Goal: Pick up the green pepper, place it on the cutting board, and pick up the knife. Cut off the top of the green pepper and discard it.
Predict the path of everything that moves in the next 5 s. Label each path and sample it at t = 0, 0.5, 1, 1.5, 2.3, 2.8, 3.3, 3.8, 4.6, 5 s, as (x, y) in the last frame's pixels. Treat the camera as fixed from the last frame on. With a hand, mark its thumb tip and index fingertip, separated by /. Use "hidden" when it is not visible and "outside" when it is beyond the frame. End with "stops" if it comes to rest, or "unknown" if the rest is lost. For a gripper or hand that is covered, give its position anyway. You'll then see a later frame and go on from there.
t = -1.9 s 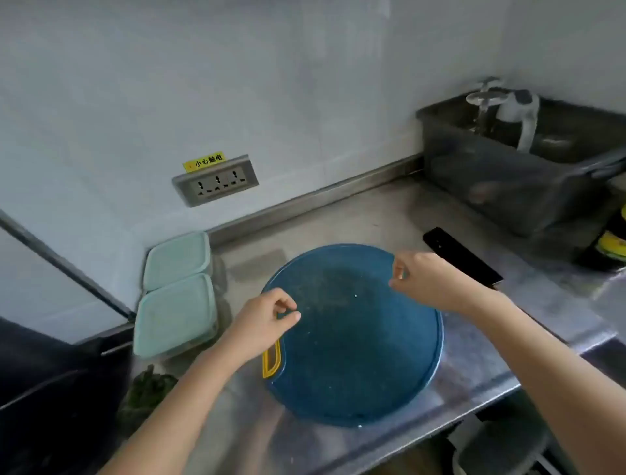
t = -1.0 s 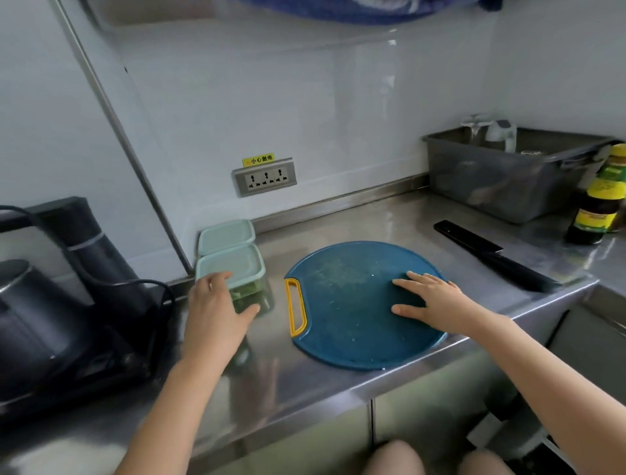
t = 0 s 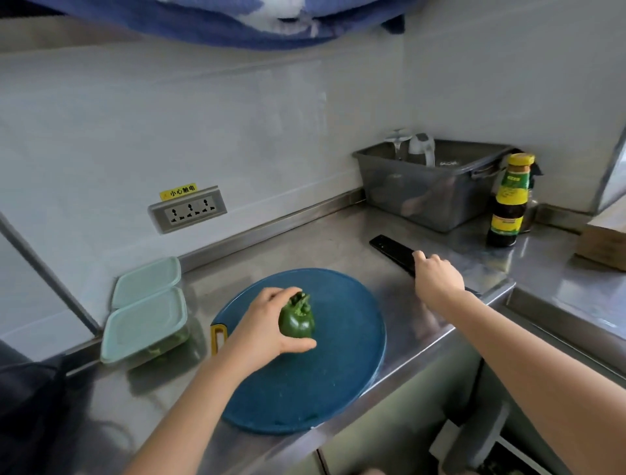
green bell pepper: (295, 317) (278, 310) (278, 307) (278, 303) (279, 302) (291, 309) (293, 328) (296, 328) (303, 324) (303, 325)
black kitchen knife: (411, 261) (373, 251) (349, 322) (344, 332) (355, 341) (372, 348) (329, 320) (314, 306) (316, 299) (315, 298)
left hand: (318, 342)/(303, 286) (297, 317)/(278, 292) (273, 292)/(278, 281) (294, 300)/(274, 283) (298, 314)/(278, 286) (317, 330)/(290, 287) (312, 350)/(295, 305) (316, 348)/(302, 302) (319, 338)/(304, 300) (316, 344)/(301, 303)
right hand: (429, 276)/(422, 258) (379, 259)/(388, 263) (356, 320)/(372, 331) (354, 335)/(369, 344) (360, 342)/(372, 349) (380, 342)/(393, 357) (335, 308)/(346, 325) (318, 294)/(324, 309) (327, 316)/(324, 309) (316, 306)/(318, 304)

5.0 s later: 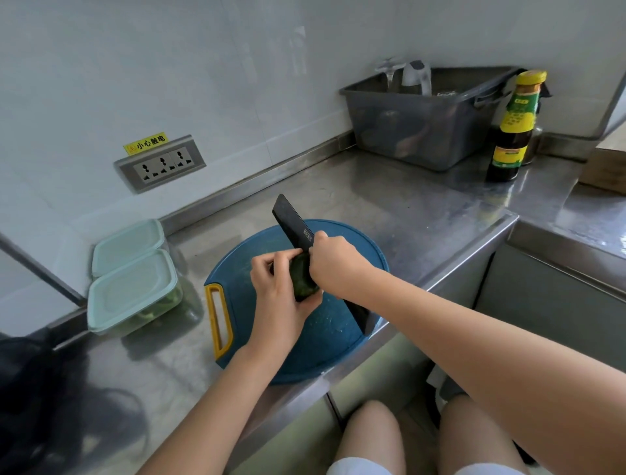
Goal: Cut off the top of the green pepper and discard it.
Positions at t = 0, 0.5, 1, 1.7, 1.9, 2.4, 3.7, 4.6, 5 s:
green bell pepper: (302, 276) (301, 277) (288, 278) (263, 264) (261, 259) (259, 260) (245, 251) (272, 260) (259, 261)
black kitchen knife: (311, 250) (307, 248) (347, 251) (329, 259) (310, 258) (294, 247) (316, 260) (325, 272) (312, 272)
left hand: (317, 294)/(298, 253) (317, 294)/(296, 255) (313, 290)/(288, 253) (268, 245)/(256, 238) (285, 259)/(251, 239) (274, 258)/(244, 243) (274, 263)/(233, 234) (289, 280)/(263, 236) (281, 277)/(247, 237)
right hand: (314, 255)/(316, 253) (317, 259)/(315, 251) (345, 244)/(345, 253) (333, 261)/(352, 270) (316, 265)/(330, 276) (307, 254)/(318, 262) (329, 264)/(344, 267) (347, 286)/(347, 290) (336, 285)/(334, 285)

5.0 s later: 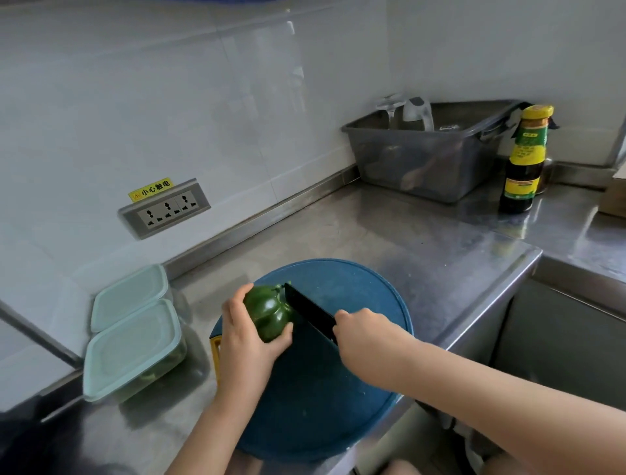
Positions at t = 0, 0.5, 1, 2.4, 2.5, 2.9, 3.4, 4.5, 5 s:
green bell pepper: (268, 311) (253, 313) (277, 320) (251, 316) (248, 314) (245, 315) (303, 317) (365, 311) (300, 311)
black kitchen knife: (328, 326) (339, 322) (333, 338) (361, 251) (355, 251) (366, 255) stops
green pepper stem trimmings: hidden hidden (297, 300) (297, 300) (297, 300) (338, 316) (390, 337) hidden hidden
left hand: (292, 329)/(255, 286) (282, 333)/(246, 289) (297, 343)/(272, 290) (282, 336)/(248, 292) (277, 332)/(245, 289) (266, 330)/(242, 294) (327, 340)/(305, 291) (391, 332)/(355, 282) (326, 328)/(289, 289)
right hand: (354, 338)/(351, 338) (342, 315)/(366, 337) (343, 340)/(358, 355) (371, 256)/(369, 246) (365, 257)/(366, 248) (290, 331)/(283, 289) (371, 321)/(352, 316) (557, 325)/(554, 323) (390, 270)/(367, 245)

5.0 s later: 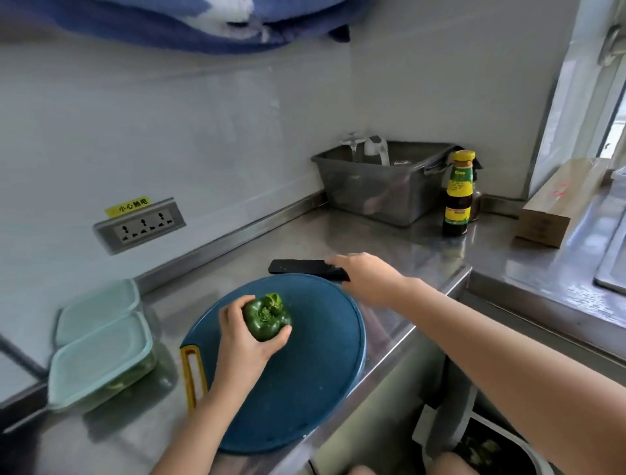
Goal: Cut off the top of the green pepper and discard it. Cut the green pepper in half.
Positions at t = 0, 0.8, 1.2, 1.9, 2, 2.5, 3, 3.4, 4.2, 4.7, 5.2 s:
green bell pepper: (266, 317) (266, 321) (265, 320) (258, 323) (258, 322) (257, 319) (257, 320) (254, 319) (236, 309) (226, 312) (211, 316)
black kitchen knife: (328, 270) (331, 265) (307, 286) (297, 327) (296, 327) (282, 321) (281, 326) (276, 321) (250, 310) (255, 321) (250, 319)
left hand: (289, 333)/(257, 298) (272, 327)/(255, 301) (272, 331)/(259, 309) (279, 338)/(251, 312) (280, 337)/(251, 313) (274, 332)/(247, 312) (270, 329)/(250, 306) (265, 325)/(251, 312) (237, 298)/(230, 319) (208, 287)/(212, 317) (192, 298)/(201, 334)
right hand: (346, 282)/(328, 260) (340, 273)/(341, 264) (304, 291)/(323, 305) (296, 336)/(312, 347) (294, 335)/(309, 346) (283, 329)/(300, 338) (283, 341)/(297, 350) (278, 334)/(293, 343) (252, 319)/(262, 326) (256, 325)/(258, 336) (260, 337)/(262, 347)

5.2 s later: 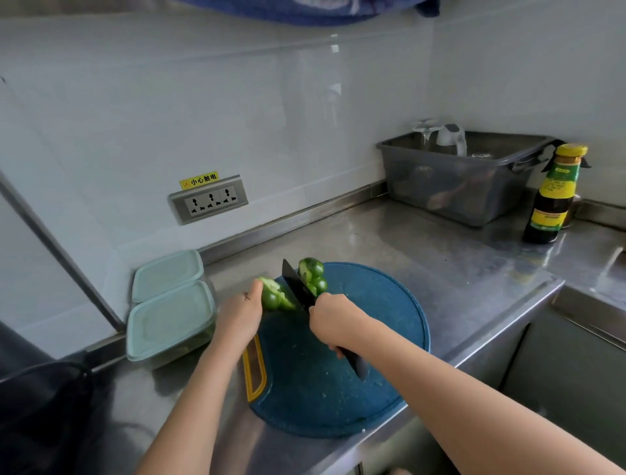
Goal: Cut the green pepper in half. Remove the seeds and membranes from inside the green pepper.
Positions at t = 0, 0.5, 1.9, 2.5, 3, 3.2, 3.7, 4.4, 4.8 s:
green bell pepper: (274, 296) (281, 290) (523, 339) (573, 415) (564, 450) (561, 456) (559, 448) (547, 454) (552, 445)
black kitchen knife: (310, 305) (364, 235) (422, 264) stops
left hand: (258, 276)/(262, 312) (261, 282)/(291, 289) (502, 317)/(551, 327) (562, 391)/(590, 400) (554, 427)/(573, 434) (546, 433)/(572, 446) (538, 417)/(573, 439) (536, 423)/(564, 452) (529, 412)/(565, 448)
right hand: (322, 325)/(322, 334) (369, 231)/(378, 250) (525, 327)/(535, 305) (590, 400)/(593, 412) (581, 442)/(569, 437) (576, 449)/(568, 448) (571, 452)/(555, 423) (567, 455)/(568, 460) (578, 436)/(570, 425)

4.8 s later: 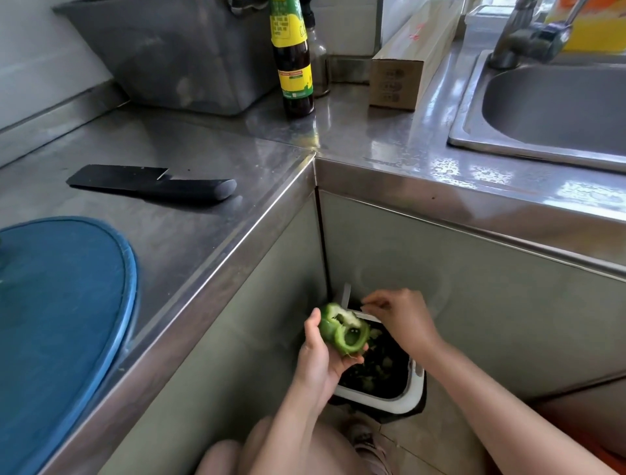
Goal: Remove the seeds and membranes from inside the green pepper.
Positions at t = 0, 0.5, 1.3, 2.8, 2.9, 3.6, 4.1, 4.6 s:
green bell pepper: (344, 329) (350, 337) (352, 348) (340, 329) (339, 327) (347, 350) (344, 347) (341, 331)
left hand: (322, 308)/(356, 324) (328, 306)/(366, 329) (336, 315)/(366, 347) (322, 321)/(343, 297) (322, 322)/(339, 296) (337, 324)/(370, 320) (336, 319)/(363, 335) (322, 308)/(350, 320)
right hand: (366, 305)/(361, 299) (350, 313)/(337, 296) (350, 321)/(339, 317) (368, 311)/(364, 307) (365, 297)/(360, 297) (353, 353)/(349, 354) (359, 344)/(358, 357) (370, 304)/(367, 299)

